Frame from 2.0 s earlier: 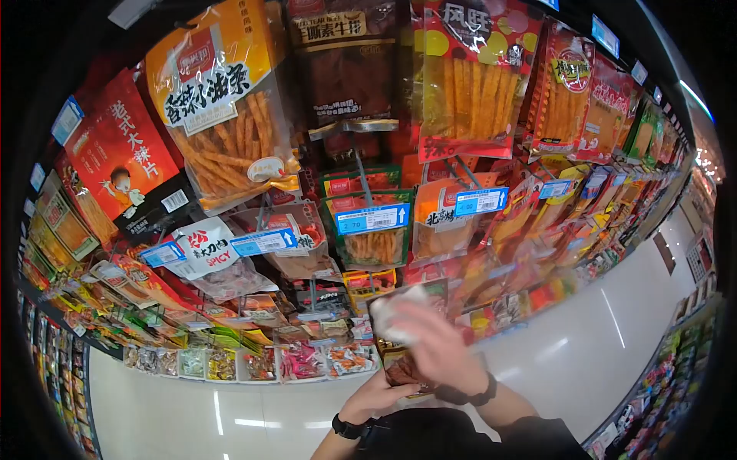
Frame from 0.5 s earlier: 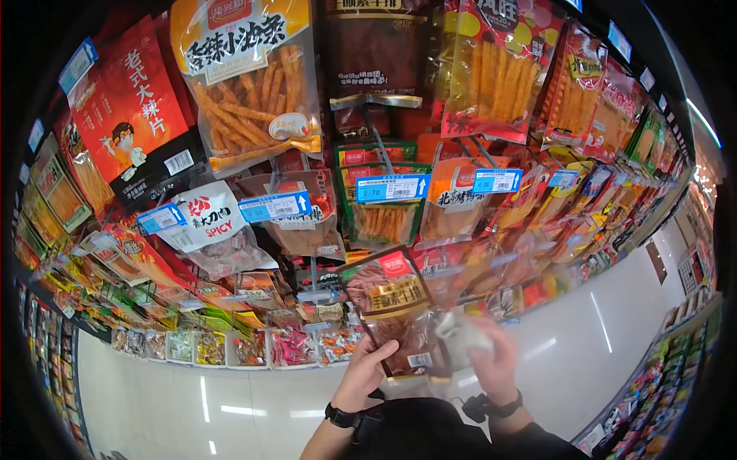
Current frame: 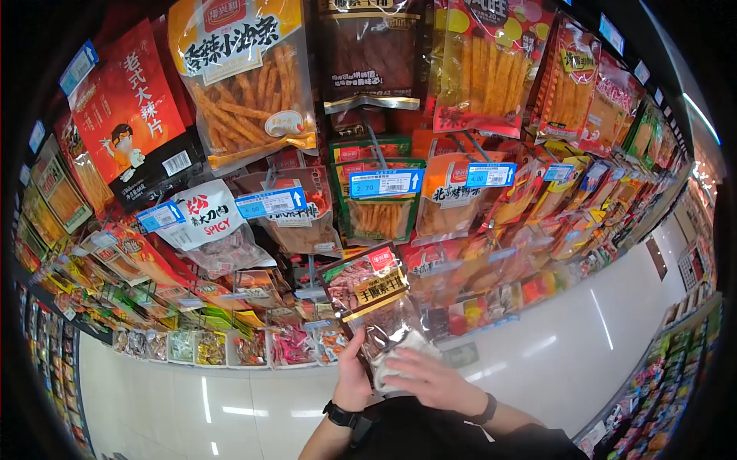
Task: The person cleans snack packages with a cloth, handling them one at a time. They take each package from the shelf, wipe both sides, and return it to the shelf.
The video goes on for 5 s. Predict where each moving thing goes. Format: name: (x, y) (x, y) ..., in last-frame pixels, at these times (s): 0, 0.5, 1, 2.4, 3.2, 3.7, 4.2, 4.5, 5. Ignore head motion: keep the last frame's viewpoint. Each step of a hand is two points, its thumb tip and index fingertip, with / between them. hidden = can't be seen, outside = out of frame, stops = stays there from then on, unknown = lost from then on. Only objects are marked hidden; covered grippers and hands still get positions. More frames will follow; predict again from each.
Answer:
white cleaning cloth: (405, 360) (385, 380) (394, 348) (449, 336) outside outside outside outside outside
brown and gold snack package: (378, 313) (378, 304) (398, 315) (393, 314) (368, 138) (362, 77) (371, 32) (375, 22) (368, 40)
left hand: (363, 329)/(380, 318) (346, 323)/(386, 315) (404, 375)/(403, 347) (402, 345)/(384, 315) (368, 201)/(334, 181) (364, 113)/(325, 101) (380, 56)/(338, 55) (387, 40)/(346, 41) (389, 62)/(344, 57)
right hand: (417, 379)/(390, 375) (399, 393)/(372, 394) (413, 360)/(392, 351) (447, 342)/(449, 311) (503, 17)/outside outside outside outside outside

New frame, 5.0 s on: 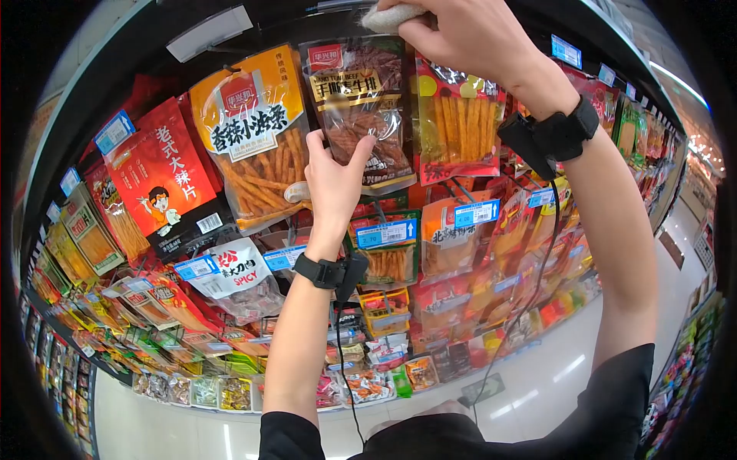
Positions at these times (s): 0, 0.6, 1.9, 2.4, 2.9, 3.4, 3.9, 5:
white cleaning cloth: (391, 17) (406, 68) (519, 181) (558, 187) (558, 284) (564, 306) (549, 305) (540, 294)
brown and gold snack package: (358, 112) (356, 111) (329, 111) stops
red polka-dot snack package: (458, 118) (458, 118) (483, 103) (526, 112) (504, 216) (478, 295) (496, 293) (506, 305)
left hand: (373, 138)/(340, 136) (376, 152)/(327, 128) (460, 152)/(436, 143) (483, 153)/(480, 150) (494, 315)/(488, 273) (466, 354)/(466, 324) (477, 335)/(478, 310) (500, 345)/(500, 324)
right hand: (412, 22)/(400, 15) (424, 70)/(408, 61) (527, 174)/(509, 156) (567, 189)/(553, 168) (568, 286)/(553, 268) (568, 309)/(567, 290) (548, 325)/(546, 319) (546, 313)/(543, 294)

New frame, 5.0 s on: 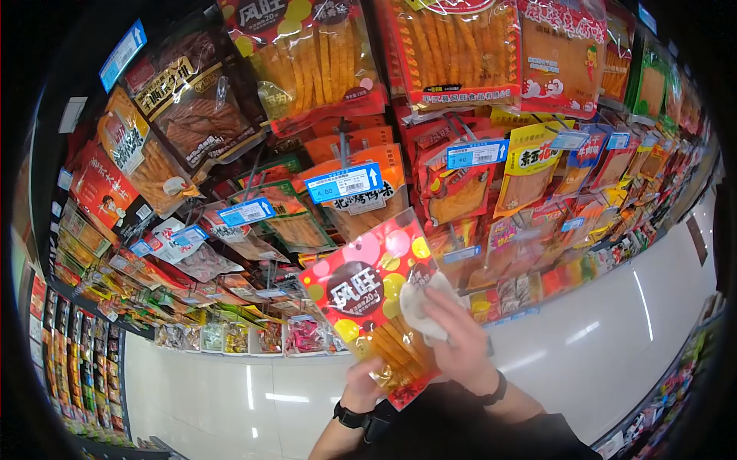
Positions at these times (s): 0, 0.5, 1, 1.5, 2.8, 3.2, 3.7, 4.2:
white cleaning cloth: (426, 306) (403, 291) (387, 280) (370, 319) (452, 307) (380, 347) (386, 324) (391, 306)
red polka-dot snack package: (378, 307) (382, 315) (395, 313) (368, 300) (372, 302) (362, 289) (358, 291) (384, 307)
left hand: (359, 354)/(384, 323) (400, 359)/(399, 343) (404, 359)/(405, 341) (368, 362)/(376, 331) (361, 333)/(376, 315) (319, 316)/(360, 295) (304, 314)/(356, 291) (399, 363)/(402, 332)
right hand: (438, 332)/(422, 310) (417, 314)/(390, 297) (402, 307)/(378, 289) (388, 342)/(357, 332) (464, 315)/(467, 291) (396, 363)/(374, 355) (396, 346)/(374, 335) (407, 330)/(384, 317)

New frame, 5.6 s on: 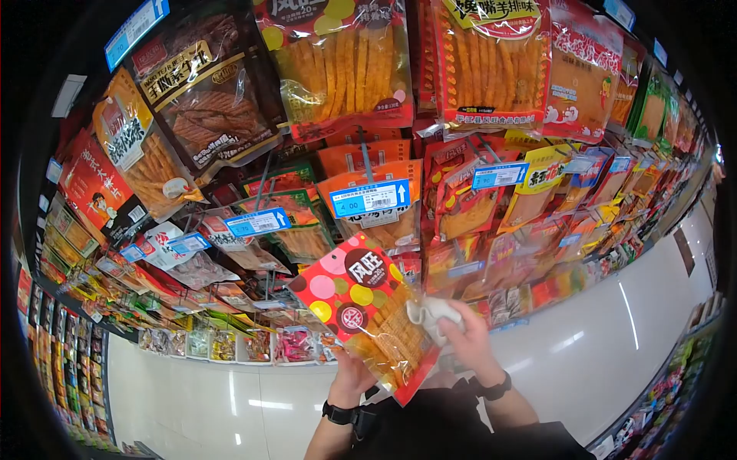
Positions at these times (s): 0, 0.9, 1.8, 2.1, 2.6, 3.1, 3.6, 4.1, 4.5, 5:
white cleaning cloth: (435, 319) (441, 317) (311, 31) (307, 2) outside outside (378, 23) (561, 94) (557, 136) (602, 155)
red polka-dot snack package: (368, 316) (379, 316) (326, 99) (323, 64) (331, 44) (334, 44) (327, 55) (327, 48) stops
red snack package with yellow label: (493, 55) (493, 55) (493, 55) (493, 55) (493, 55) (493, 55) (493, 55) (493, 55) (498, 40) (531, 50)
left hand: (356, 346)/(380, 321) (386, 343)/(365, 312) (331, 147)/(296, 123) (334, 101)/(299, 88) (334, 67)/(303, 62) (335, 65)/(307, 64) (333, 86)/(284, 69) (467, 104)/(449, 77) (490, 99)/(449, 71) (507, 92)/(477, 63)
right hand: (438, 326)/(437, 306) (437, 317)/(430, 299) (353, 29)/outside outside outside outside (408, 22)/(405, 9) (566, 87)/(558, 71) (568, 132)/(556, 119) (611, 149)/(598, 126)

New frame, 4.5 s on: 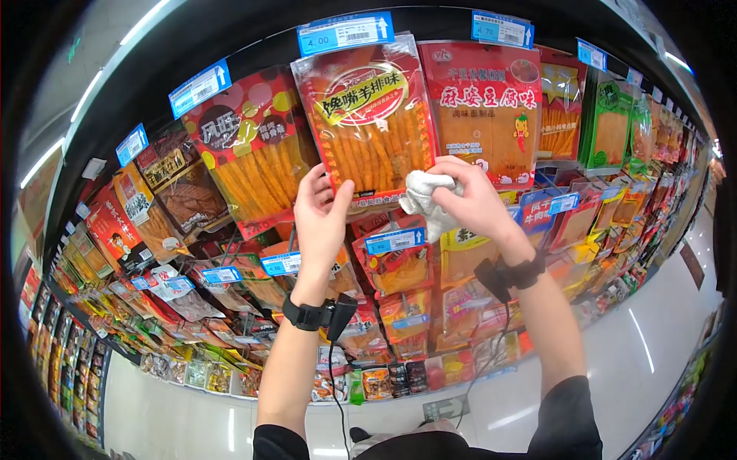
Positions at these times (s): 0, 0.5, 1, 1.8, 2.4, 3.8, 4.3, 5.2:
white cleaning cloth: (427, 200) (442, 216) (439, 326) (394, 412) (477, 352) (434, 344) (440, 331) (433, 326)
red snack package with yellow label: (368, 123) (361, 137) (350, 256) (361, 354) (437, 328) (414, 323) (425, 339) (419, 362)
left hand: (350, 184)/(326, 164) (320, 190)/(308, 169) (332, 294)/(371, 278) (341, 378)/(371, 366) (411, 360)/(436, 345) (407, 378)/(417, 354) (426, 397)/(431, 371) (415, 412)/(428, 390)
right hand: (437, 194)/(430, 183) (452, 206)/(439, 187) (453, 320)/(444, 297) (388, 434)/(375, 420) (471, 373)/(467, 362) (435, 367)/(427, 358) (435, 354)/(429, 342) (427, 347)/(421, 334)

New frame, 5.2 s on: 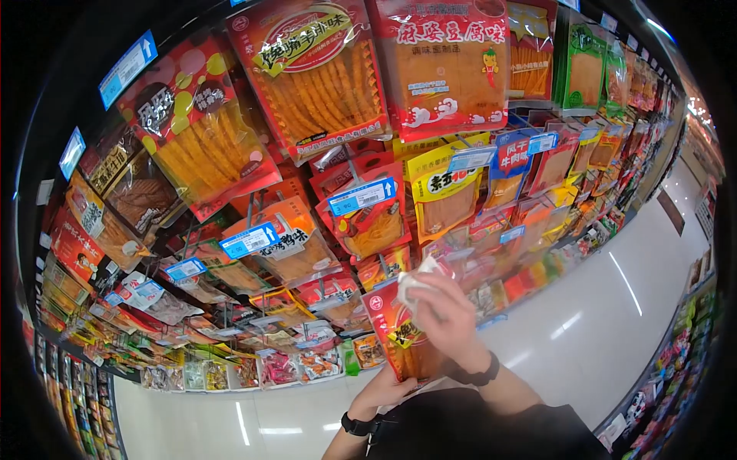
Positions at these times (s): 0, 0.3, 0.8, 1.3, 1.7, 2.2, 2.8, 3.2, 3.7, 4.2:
white cleaning cloth: (419, 287) (369, 331) (394, 364) (401, 362) (422, 345) (420, 332) (402, 337) (418, 330) (420, 327) (403, 328)
red snack package with yellow label: (409, 328) (409, 319) (363, 317) (346, 339) (365, 303) (362, 312) (375, 313) (380, 315) (392, 320) (401, 322)
left hand: (414, 381)/(423, 355) (408, 380)/(413, 356) (328, 361)/(356, 337) (379, 352)/(395, 337) (380, 350)/(380, 331) (377, 362)/(383, 333) (350, 358)/(391, 330) (351, 358)/(393, 329) (428, 378)/(423, 346) (431, 378)/(430, 357)
right hand: (416, 312)/(407, 298) (385, 352)/(369, 347) (396, 383)/(382, 375) (409, 369)/(396, 359) (434, 348)/(425, 338) (432, 348)/(418, 338) (411, 357)/(396, 353) (418, 352)/(404, 345) (425, 332)/(412, 324) (414, 334)/(396, 325)

